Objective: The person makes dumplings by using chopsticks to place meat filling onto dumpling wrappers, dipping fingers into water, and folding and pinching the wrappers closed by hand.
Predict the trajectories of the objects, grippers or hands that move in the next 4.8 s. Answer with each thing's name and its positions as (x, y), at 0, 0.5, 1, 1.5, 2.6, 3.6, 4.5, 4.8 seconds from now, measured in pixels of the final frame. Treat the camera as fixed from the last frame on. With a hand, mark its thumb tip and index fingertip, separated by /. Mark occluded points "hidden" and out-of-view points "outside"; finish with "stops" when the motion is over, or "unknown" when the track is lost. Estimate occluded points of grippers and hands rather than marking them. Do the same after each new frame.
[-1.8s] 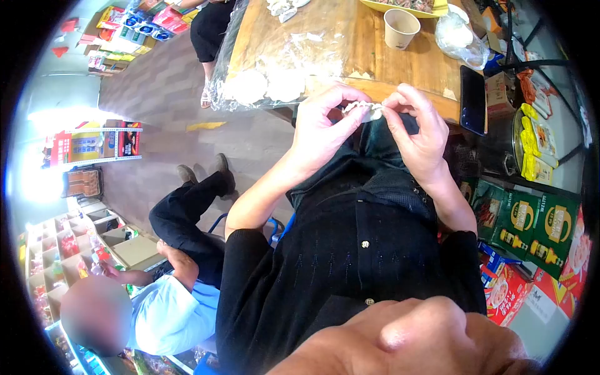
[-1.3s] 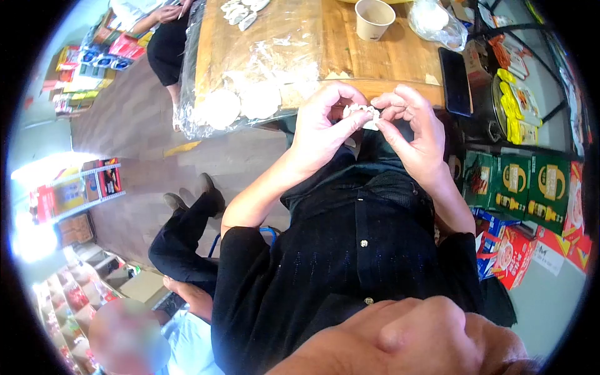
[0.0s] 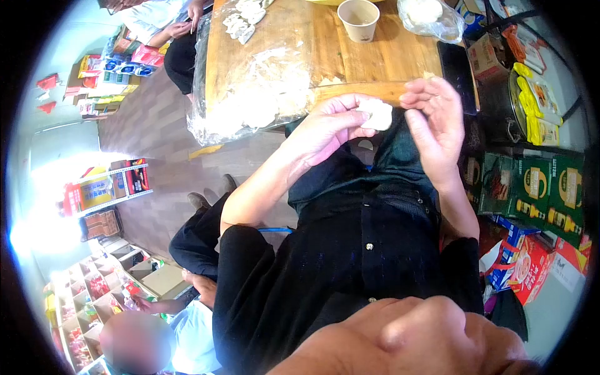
folded dumpling: (376, 115) (308, 69) (266, 20) hidden (256, 19) (256, 19) hidden hidden
brown paper cup: (358, 20) (358, 20) (358, 20) (358, 20) (358, 20) (358, 20) (392, 63) (421, 135)
left hand: (368, 114)/(377, 101) (298, 65)/(303, 62) (260, 19)/(259, 15) (266, 25)/(264, 19) (240, 16)/(240, 10) (380, 178)/(387, 177) (380, 131)/(360, 93) (433, 168)/(419, 107)
right hand: (409, 112)/(425, 77) (423, 105)/(421, 84) (417, 98)/(410, 84) (417, 102)/(411, 92) (392, 88)/(385, 79) (393, 72)/(391, 57) (400, 93)/(423, 70) (428, 166)/(450, 137)

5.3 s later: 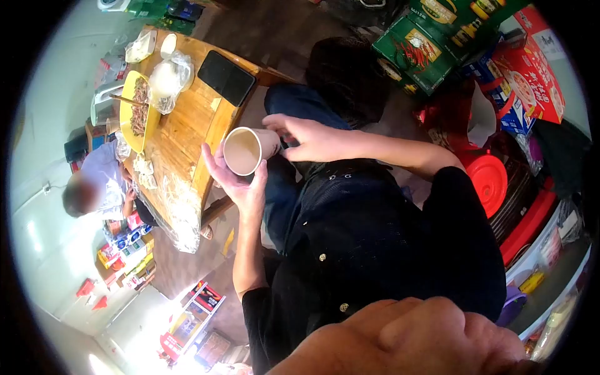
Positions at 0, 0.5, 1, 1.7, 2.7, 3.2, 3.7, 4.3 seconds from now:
brown paper cup: (248, 150) (271, 160) (340, 207) (522, 188) (504, 227) (499, 237) (515, 224) (498, 176)
red bucket lid: (487, 186) (487, 186) (487, 186) (487, 186) (496, 185) (482, 188) (478, 190) (446, 162)
left hand: (263, 161)/(200, 147) (287, 177)/(215, 144) (353, 200)/(299, 158) (467, 145)/(479, 126) (494, 168)/(491, 163) (482, 168)/(482, 164) (478, 169)/(480, 164) (445, 138)/(446, 136)
right hand: (286, 154)/(266, 125) (330, 150)/(316, 123) (370, 222)/(359, 164) (524, 198)/(520, 185) (504, 234)/(497, 224) (500, 244)/(494, 237) (516, 230)/(511, 223) (499, 182)/(495, 180)

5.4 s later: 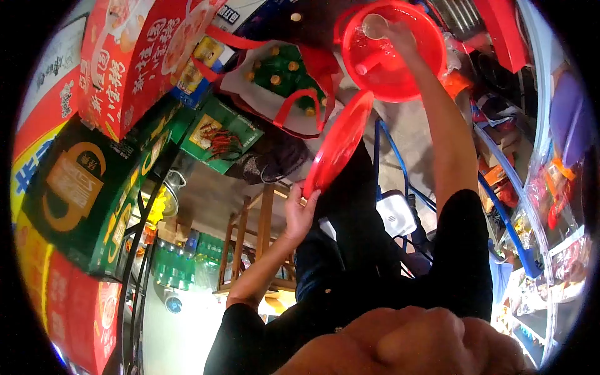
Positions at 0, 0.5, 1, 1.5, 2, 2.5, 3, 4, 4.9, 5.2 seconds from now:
brown paper cup: (376, 27) (453, 41) (468, 74) (277, 240) (232, 331) (234, 314) (250, 321) (276, 305) stops
red bucket lid: (338, 143) (384, 91) (392, 53) (386, 53) (386, 53) (386, 53) hidden hidden hidden hidden
left hand: (318, 191)/(312, 184) (364, 120)/(358, 104) (368, 90)/(350, 69) (323, 254)/(315, 244) (316, 284)/(306, 279) (312, 281)/(303, 279) (304, 270)/(294, 269) (349, 279)/(345, 279) (354, 274)/(350, 274) (350, 273)/(346, 272)
right hand: (372, 29)/(379, 24) (464, 45)/(453, 36) (483, 78)/(470, 61) (275, 256)/(265, 233) (229, 339)/(227, 330) (231, 320)/(231, 312) (246, 330)/(245, 321) (276, 313)/(270, 304) (265, 282)/(264, 278) (292, 249)/(294, 250)

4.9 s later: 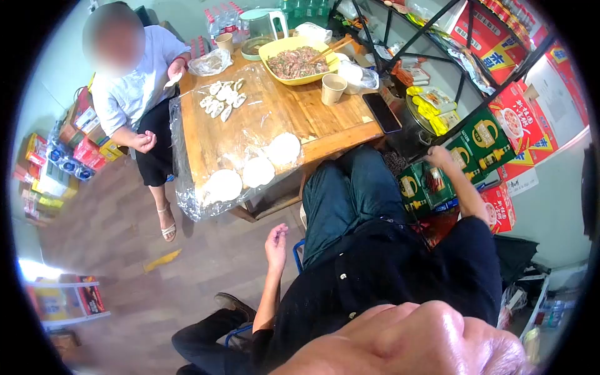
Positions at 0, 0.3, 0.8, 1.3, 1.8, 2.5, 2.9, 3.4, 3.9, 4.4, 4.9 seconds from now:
white paper tissue: hidden hidden hidden hidden hidden hidden hidden hidden hidden (314, 25) (319, 3)
left hand: (282, 233)/(283, 227) (299, 229)/(300, 222) (302, 209)/(299, 199) (272, 231)/(263, 221) (248, 228)/(244, 223) (250, 224)/(247, 221) (254, 218)/(253, 217) (257, 216)/(256, 213) (254, 219)/(253, 217) (257, 223)/(255, 218) (262, 226)/(259, 219)
right hand: (430, 156)/(432, 159) (395, 185)/(390, 184) (413, 135)/(411, 139) (356, 30)/(351, 30) (320, 25)/(317, 25) (319, 33)/(321, 34) (316, 36)/(314, 35) (313, 36)/(311, 36) (311, 13)/(315, 7) (314, 14)/(317, 15) outside

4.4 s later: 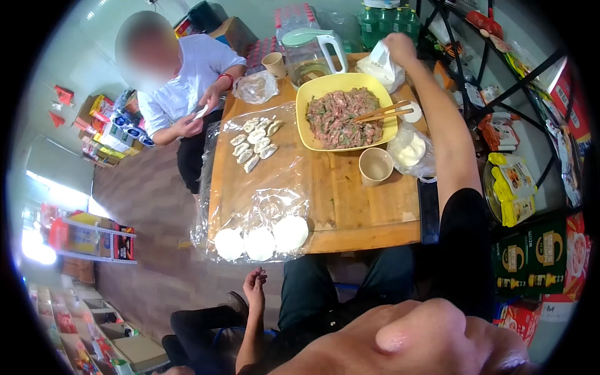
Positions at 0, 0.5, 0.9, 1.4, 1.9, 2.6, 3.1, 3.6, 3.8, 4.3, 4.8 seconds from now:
white paper tissue: (381, 55) (388, 25) (439, 205) (382, 353) (368, 359) (380, 337) (391, 306) (395, 291) (421, 296) (425, 292) hidden
left hand: (258, 276)/(259, 271) (254, 288)/(254, 280) (340, 322)/(348, 320) (371, 345)/(389, 321) (372, 366)/(377, 355) (368, 339)/(396, 304) (381, 314)/(389, 280) (386, 284)/(394, 272) (422, 295)/(433, 272) (426, 298)/(439, 276) (376, 301)/(386, 285)
right hand: (380, 40)/(386, 42) (407, 22)/(410, 20) (483, 188)/(482, 193) (374, 336)/(374, 327) (360, 323)/(361, 307) (381, 327)/(373, 321) (381, 325)/(384, 311) (400, 303)/(394, 309) (446, 283)/(435, 268) (431, 286)/(426, 278) (469, 280)/(469, 275)

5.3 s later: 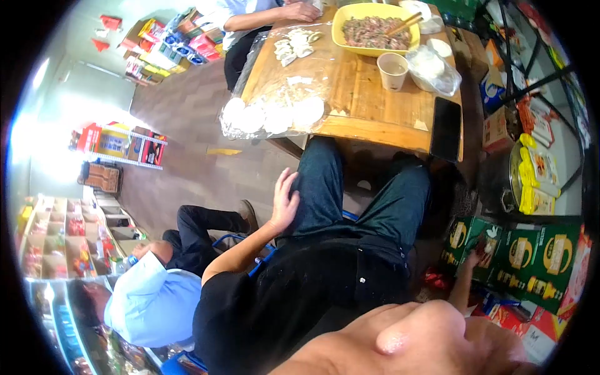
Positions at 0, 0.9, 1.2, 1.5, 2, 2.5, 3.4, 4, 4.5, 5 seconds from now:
round dumpling wrapper: (308, 112) (308, 112) (308, 112) (308, 112) (308, 112) (310, 112) (322, 116) (319, 154) (321, 166) (322, 176)
blue-framed stool with pale seat: (349, 217) (344, 193) (342, 187) (338, 183) hidden hidden hidden hidden hidden hidden
left hand: (295, 193)/(295, 174) (301, 212)/(303, 210) (301, 211)/(302, 212) (294, 200)/(295, 202) (271, 174)/(271, 176) (301, 100)/(305, 95) (308, 109)/(308, 105) (292, 121)/(327, 133) unknown
right hand: (473, 249)/(473, 251) (333, 264)/(328, 265) (356, 242)/(354, 245) (377, 235)/(374, 238) (413, 199)/(409, 197) (383, 181)/(382, 180) (310, 115)/(312, 100) (313, 136)/(312, 134) (401, 18)/(419, 11) (390, 13)/(391, 21)

